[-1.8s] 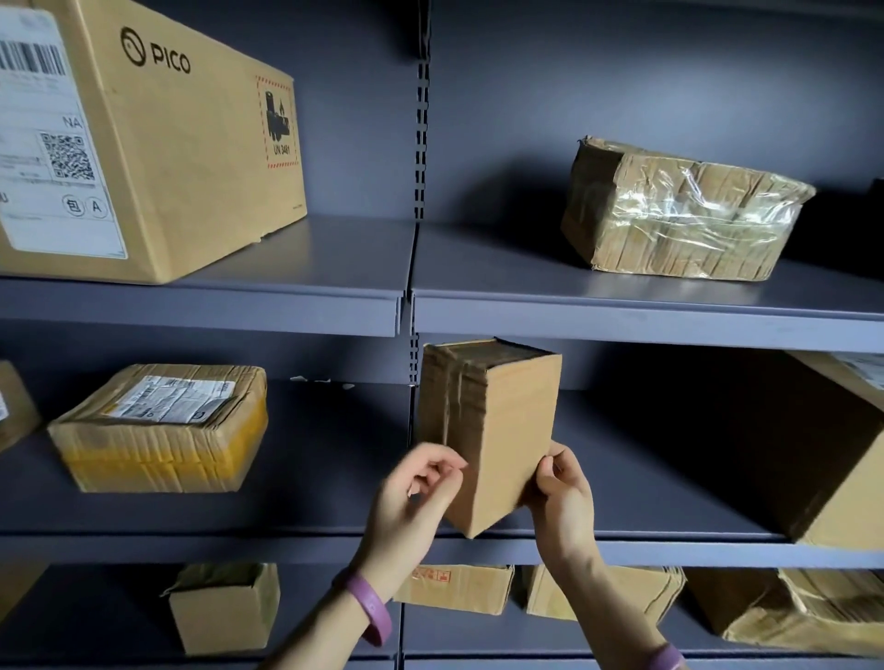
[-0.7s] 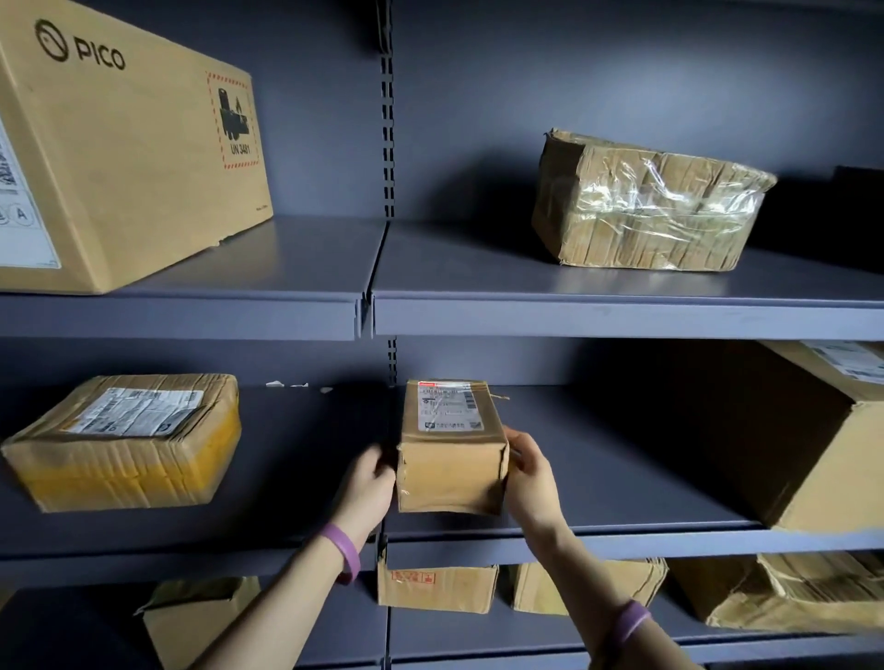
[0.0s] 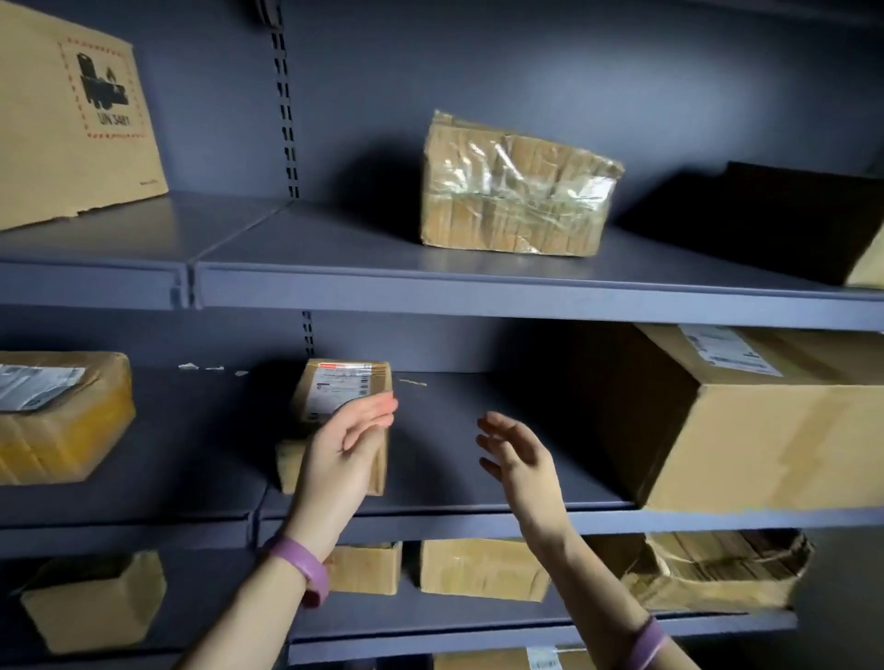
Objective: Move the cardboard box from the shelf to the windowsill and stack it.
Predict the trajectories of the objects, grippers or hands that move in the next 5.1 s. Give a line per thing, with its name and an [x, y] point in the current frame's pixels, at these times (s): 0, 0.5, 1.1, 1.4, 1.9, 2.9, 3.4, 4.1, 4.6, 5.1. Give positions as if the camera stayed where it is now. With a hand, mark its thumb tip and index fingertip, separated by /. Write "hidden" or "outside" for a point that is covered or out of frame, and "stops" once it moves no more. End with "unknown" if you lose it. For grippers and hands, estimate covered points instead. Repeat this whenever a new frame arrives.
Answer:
large taped cardboard box: [746, 417] [746, 417] [703, 415] [701, 416] [759, 439] [768, 417] [832, 424] hidden hidden hidden
left hand: [377, 430]/[398, 399] [682, 444]/[678, 412] [728, 369]/[663, 379] [744, 368]/[646, 377] [807, 511]/[753, 469] [736, 368]/[638, 376] [708, 381]/[654, 379] outside unknown
right hand: [492, 437]/[481, 418] [769, 442]/[757, 419] outside outside outside outside outside [265, 576]/[262, 512] outside outside

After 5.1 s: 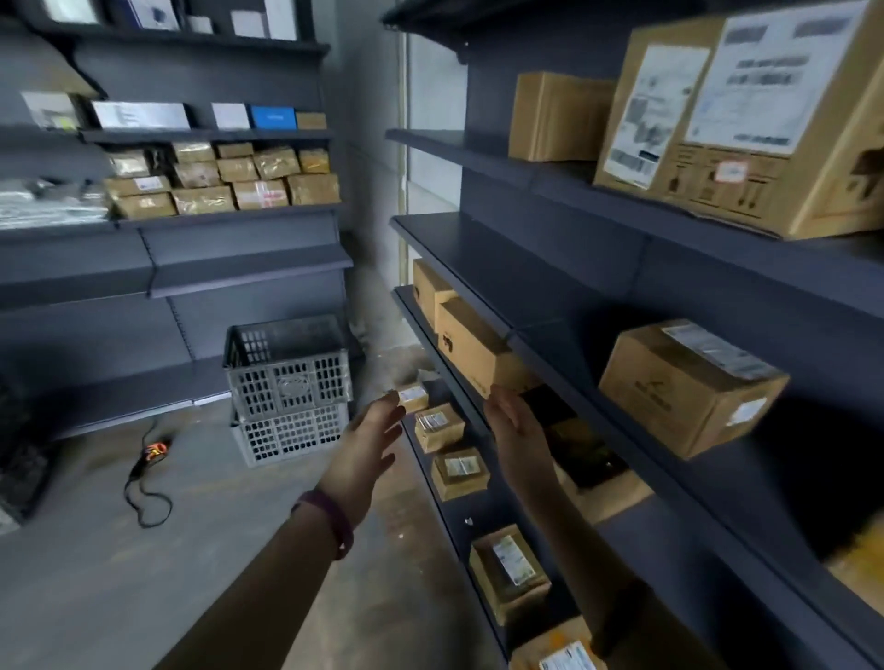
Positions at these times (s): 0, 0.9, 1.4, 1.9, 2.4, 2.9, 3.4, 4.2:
PICO cardboard box with shipping labels: [432, 290] [432, 290] [432, 290] [425, 288] [426, 293] [422, 294] [376, 302] [362, 291]
left hand: [392, 393]/[402, 391] [332, 270]/[341, 278] [358, 264]/[364, 268] [395, 262]/[400, 267] [420, 258]/[417, 259] [406, 265]/[405, 269] [347, 258]/[342, 269] [310, 282]/[311, 280]
right hand: [483, 406]/[478, 402] [366, 277]/[371, 283] [402, 286]/[412, 289] [431, 288]/[440, 298] [445, 290]/[453, 301] [436, 288]/[445, 297] [403, 288]/[410, 304] [379, 299]/[376, 295]

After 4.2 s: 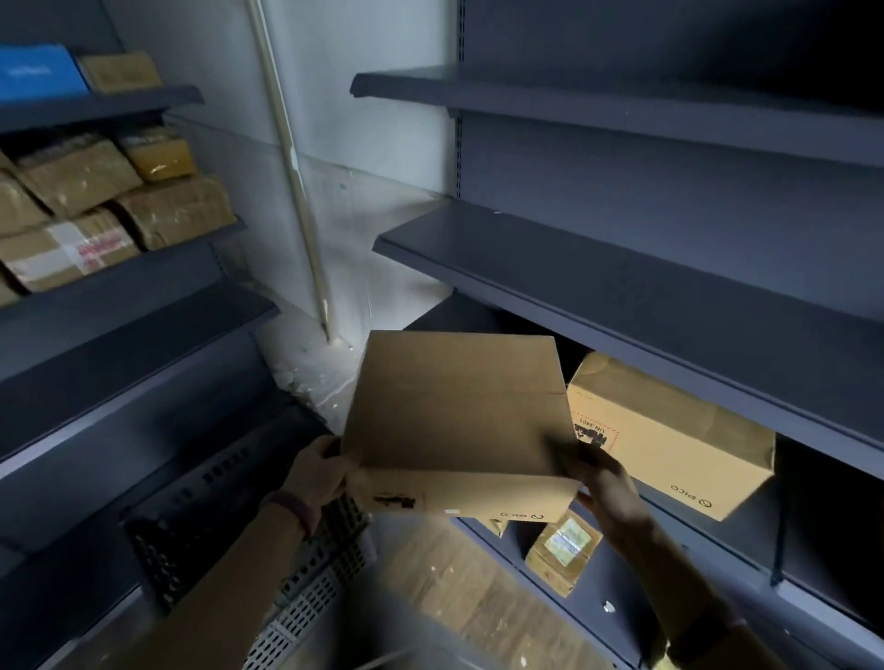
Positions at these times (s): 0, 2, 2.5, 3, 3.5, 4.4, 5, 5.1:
PICO cardboard box with shipping labels: [460, 424] [443, 436] [415, 423] [488, 399] [442, 399] [477, 449] [682, 620] outside
left hand: [361, 455]/[359, 449] [304, 452]/[320, 433] [297, 463]/[322, 443] [314, 434]/[333, 422] [295, 415]/[333, 404] [379, 388]/[420, 420] [590, 482]/[620, 537] [663, 527]/[694, 594]
right hand: [560, 459]/[548, 451] [571, 465]/[562, 449] [510, 478]/[550, 397] [613, 434]/[586, 420] [563, 442]/[548, 431] [587, 467]/[531, 446] outside outside

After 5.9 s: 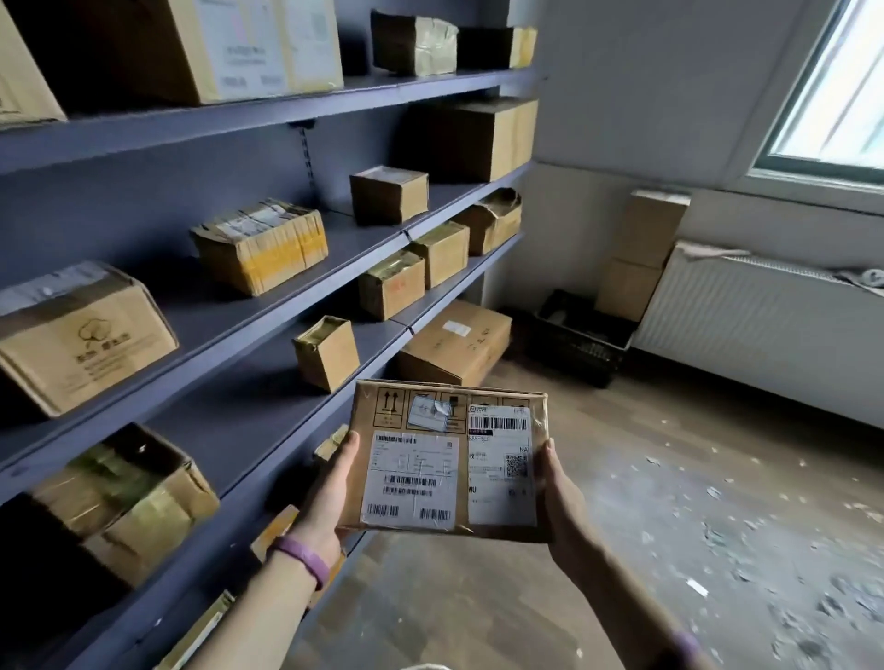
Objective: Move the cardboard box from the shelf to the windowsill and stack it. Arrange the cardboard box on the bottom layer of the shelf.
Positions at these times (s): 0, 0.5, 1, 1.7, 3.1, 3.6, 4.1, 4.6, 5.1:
PICO cardboard box with shipping labels: [446, 460] [509, 346] [553, 291] [579, 239] [605, 320] [603, 332] stops
left hand: [359, 429]/[388, 444] [452, 291]/[457, 316] [513, 240]/[515, 260] [553, 196]/[558, 210] unknown
right hand: [543, 439]/[507, 449] [576, 320]/[549, 330] [609, 267]/[584, 277] [624, 219]/[609, 228] [640, 299]/[628, 304] [634, 313]/[624, 313] [631, 310]/[630, 316] [625, 253]/[626, 259] [580, 181]/[576, 181]

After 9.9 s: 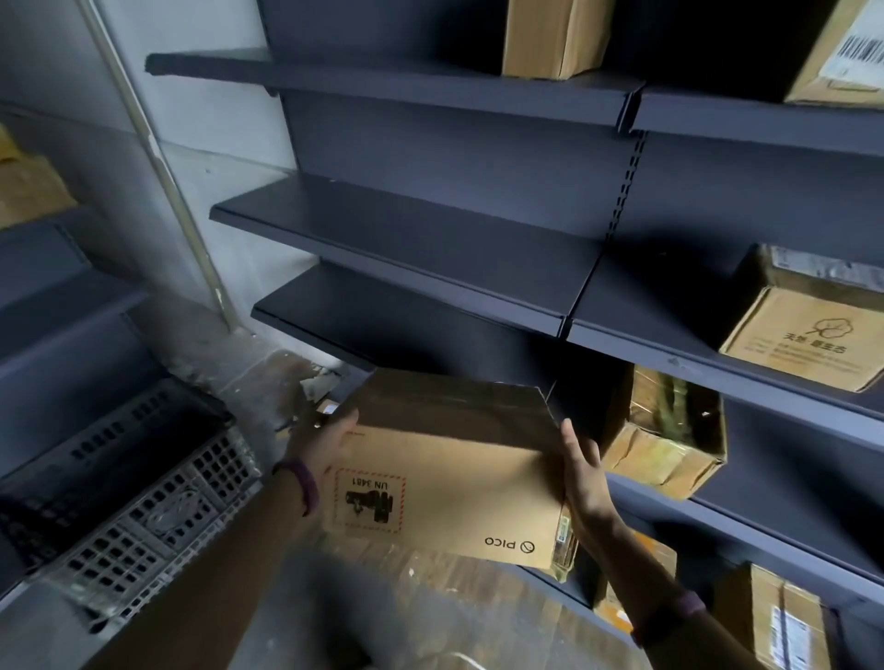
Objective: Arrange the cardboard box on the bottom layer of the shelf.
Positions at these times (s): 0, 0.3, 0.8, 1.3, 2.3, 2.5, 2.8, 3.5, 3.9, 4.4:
PICO cardboard box with shipping labels and red sticker: [445, 467] [448, 424] [440, 442] [424, 430] [432, 427] [446, 421] [482, 420] [437, 442] [456, 449] [554, 495]
left hand: [357, 408]/[352, 424] [346, 479]/[337, 421] [296, 399]/[346, 423] [317, 451]/[320, 457] [337, 506]/[337, 476] [349, 487]/[352, 457] [318, 441]/[330, 464] [350, 440]/[373, 450] [376, 424]/[391, 433] [492, 434]/[495, 449]
right hand: [561, 422]/[553, 432] [532, 448]/[542, 429] [537, 502]/[548, 462] [523, 456]/[521, 443] [475, 484]/[511, 420] [526, 451]/[554, 414] [587, 461]/[566, 448] [532, 445]/[505, 439] [538, 451]/[514, 446] [644, 543]/[622, 536]

